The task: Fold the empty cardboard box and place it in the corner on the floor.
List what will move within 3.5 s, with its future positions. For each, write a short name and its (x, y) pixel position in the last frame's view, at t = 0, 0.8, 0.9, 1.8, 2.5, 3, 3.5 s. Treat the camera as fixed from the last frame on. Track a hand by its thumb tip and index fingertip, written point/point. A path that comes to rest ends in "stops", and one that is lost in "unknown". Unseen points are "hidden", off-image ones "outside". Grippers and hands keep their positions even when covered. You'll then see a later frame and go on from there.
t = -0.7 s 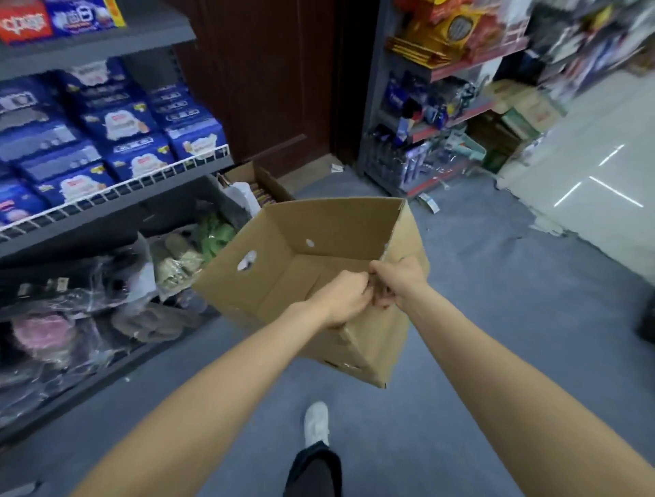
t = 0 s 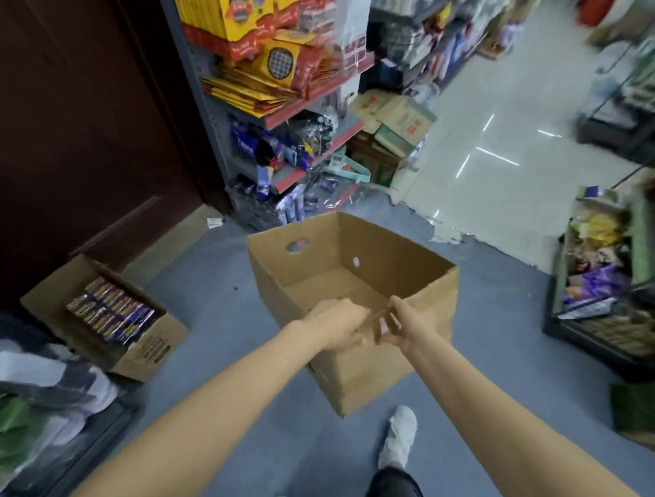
empty brown cardboard box: (350, 295) (469, 98) (466, 89) (445, 74) (410, 77) (404, 79) (407, 74)
left hand: (367, 334)/(361, 316) (475, 120)/(473, 116) (471, 110)/(469, 107) (461, 94)/(462, 93) (422, 105)/(421, 101) (424, 112)/(424, 112) (427, 106)/(425, 104)
right hand: (385, 305)/(388, 308) (490, 119)/(490, 120) (484, 111)/(485, 112) (470, 97)/(465, 102) (431, 95)/(430, 100) (435, 103)/(430, 106) (433, 95)/(431, 99)

